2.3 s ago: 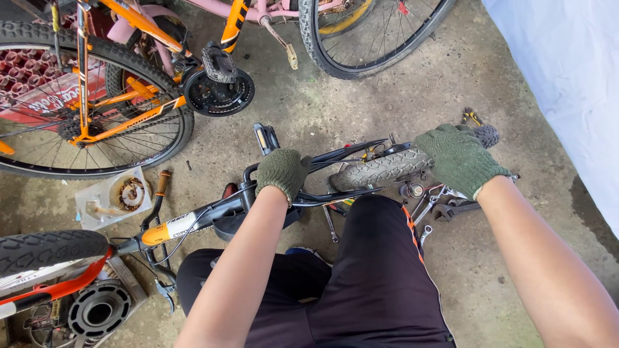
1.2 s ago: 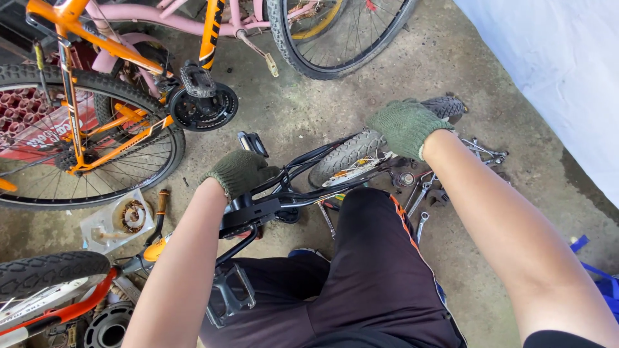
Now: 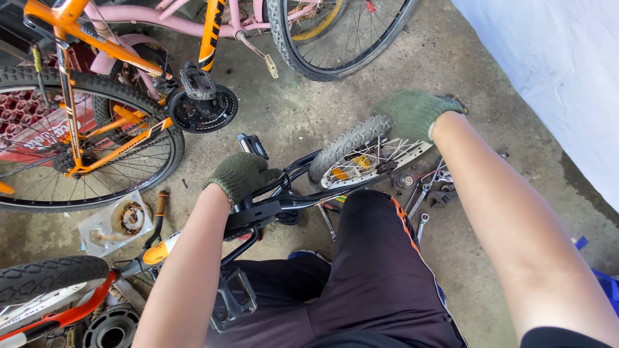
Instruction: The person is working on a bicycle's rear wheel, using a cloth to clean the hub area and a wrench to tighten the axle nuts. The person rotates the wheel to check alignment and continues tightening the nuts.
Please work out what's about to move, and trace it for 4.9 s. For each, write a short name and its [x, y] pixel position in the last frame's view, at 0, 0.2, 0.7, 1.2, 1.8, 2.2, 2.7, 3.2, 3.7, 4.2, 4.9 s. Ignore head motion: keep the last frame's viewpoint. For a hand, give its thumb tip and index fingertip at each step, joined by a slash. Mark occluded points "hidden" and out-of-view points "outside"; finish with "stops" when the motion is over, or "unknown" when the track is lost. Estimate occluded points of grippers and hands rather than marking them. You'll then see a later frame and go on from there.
small bicycle wheel with white rim and grey tire: [382, 147] [379, 145] [375, 143] [382, 144] [377, 146] [377, 145] [369, 141] [371, 138] stops
small black bicycle frame with orange and white trim: [250, 212] [248, 211] [248, 209] [248, 209] [248, 210] [247, 210] [237, 205] stops
left hand: [275, 175]/[257, 180] [275, 174]/[257, 180] [273, 174]/[256, 180] [270, 170]/[251, 178] [267, 171]/[248, 181] [264, 173]/[244, 178] [330, 159]/[316, 150] [331, 159]/[315, 149] [326, 162]/[309, 151] stops
right hand: [388, 134]/[376, 113] [386, 129]/[374, 106] [387, 125]/[375, 103] [385, 135]/[377, 113] [365, 137]/[363, 118] [345, 145]/[341, 124] [326, 139]/[318, 113] [376, 132]/[383, 109] [379, 172]/[384, 168] [372, 168]/[381, 159] [369, 155]/[376, 160]

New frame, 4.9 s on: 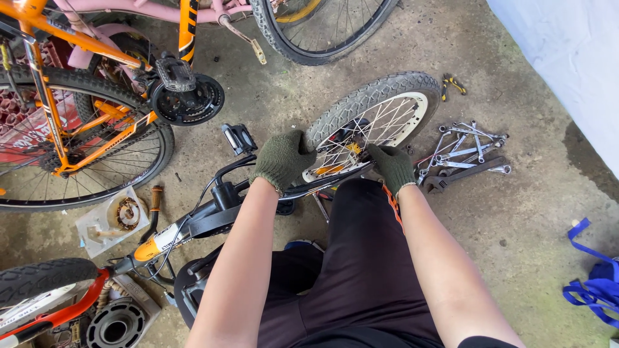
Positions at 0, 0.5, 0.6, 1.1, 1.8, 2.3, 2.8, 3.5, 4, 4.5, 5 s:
left hand: [317, 155]/[301, 145] [318, 155]/[301, 146] [318, 155]/[301, 146] [317, 152]/[300, 143] [319, 152]/[301, 142] [319, 138]/[304, 129] [243, 148]/[289, 134] [290, 193]/[296, 206] [322, 210]/[320, 224] [356, 104]/[341, 101] [360, 133]/[343, 119]
right hand: [363, 148]/[371, 152] [373, 146]/[376, 154] [376, 150]/[372, 158] [376, 161]/[373, 163] [373, 165]/[379, 163] [372, 168]/[380, 165] [381, 178]/[382, 167] [392, 184]/[396, 177] [411, 176]/[414, 166] [399, 147]/[401, 137] [397, 147]/[411, 141]

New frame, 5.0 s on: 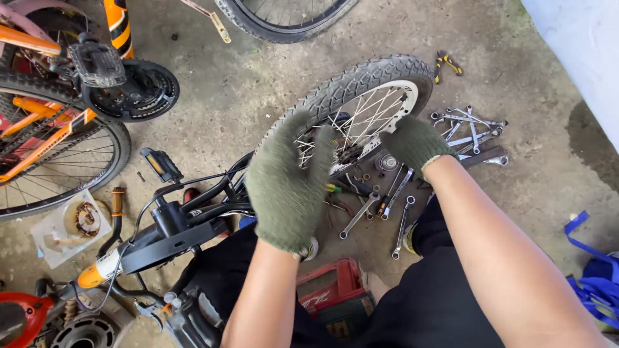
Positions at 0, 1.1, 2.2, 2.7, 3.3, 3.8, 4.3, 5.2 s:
small bicycle wheel with white rim and grey tire: [350, 118] [361, 101] [365, 113] [361, 116] [364, 117] [365, 117] stops
left hand: [327, 132]/[306, 114] [314, 153]/[290, 142] [309, 140]/[284, 128] stops
right hand: [383, 136]/[400, 127] [377, 95]/[386, 96] [371, 137]/[386, 117] [373, 149]/[376, 151] [364, 160]/[374, 153] [383, 149]/[383, 150] [364, 161]/[374, 153] [353, 150]/[393, 134]

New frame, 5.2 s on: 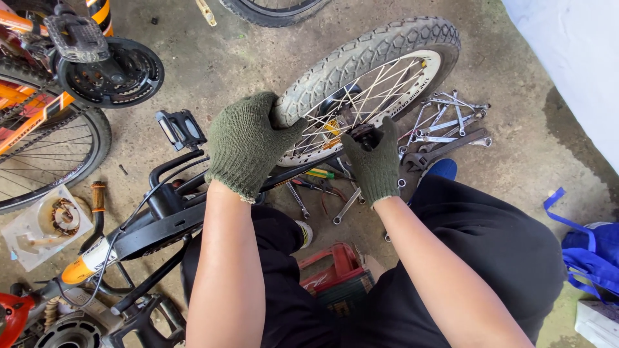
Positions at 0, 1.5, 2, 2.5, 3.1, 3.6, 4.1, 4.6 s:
right hand: [346, 135]/[383, 119] [356, 141]/[359, 145] [357, 142]/[365, 140] [356, 144]/[366, 141] [357, 145]/[368, 138] [356, 144]/[367, 139] [367, 138]/[364, 143] [361, 141]/[369, 142]

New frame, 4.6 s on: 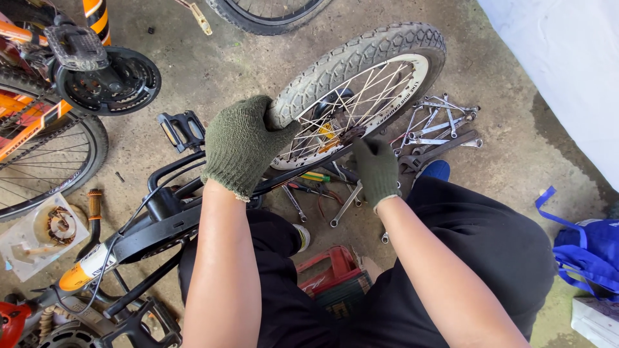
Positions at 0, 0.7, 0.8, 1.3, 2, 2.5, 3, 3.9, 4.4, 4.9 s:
small bicycle wheel with white rim and grey tire: [351, 100] [349, 101] [350, 102] [351, 100] [352, 99] [350, 91] [332, 90] stops
left hand: [299, 126]/[273, 120] [296, 128]/[272, 121] [297, 128]/[273, 121] [297, 129]/[272, 122] [305, 132]/[281, 123] [302, 125]/[277, 114] [277, 122]/[250, 113] [277, 123]/[248, 111] [285, 127]/[256, 113] [287, 127]/[257, 110]
right hand: [354, 143]/[361, 144] [349, 145]/[370, 135] [341, 143]/[375, 128] [337, 139]/[365, 125] [330, 143]/[360, 125] [329, 138]/[358, 117] [326, 138]/[346, 117] [324, 137]/[351, 111] [330, 143]/[355, 121] [326, 141]/[355, 111]

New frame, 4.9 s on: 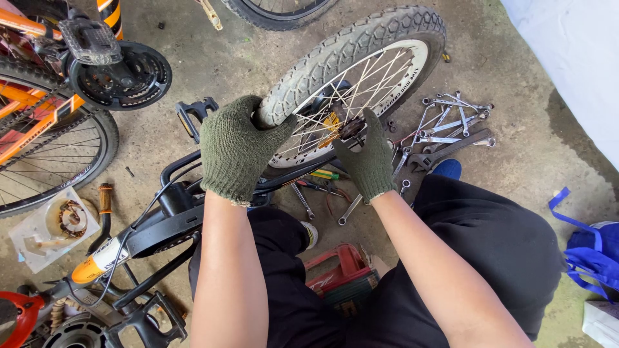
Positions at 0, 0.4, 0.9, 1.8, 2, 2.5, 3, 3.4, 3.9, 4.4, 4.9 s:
small bicycle wheel with white rim and grey tire: [346, 90] [347, 89] [353, 92] [388, 76] [389, 66] [385, 129] [379, 124] [381, 124] [383, 127] stops
left hand: [298, 124]/[268, 106] [294, 115]/[264, 104] [307, 124]/[280, 113] [333, 126]/[306, 114] [312, 135]/[286, 107] [315, 179]/[306, 134] [327, 177]/[306, 142] [328, 175]/[307, 142] [326, 174]/[308, 140] [326, 173]/[308, 148] [327, 173]/[307, 155]
right hand: [335, 139]/[366, 108] [335, 137]/[365, 114] [335, 137]/[368, 117] [358, 130]/[390, 102] [355, 128]/[382, 108] [340, 162]/[361, 139] [361, 156]/[349, 155] [356, 156]/[353, 155] [361, 153]/[346, 155] [363, 155]/[356, 154] [354, 157]/[358, 149]

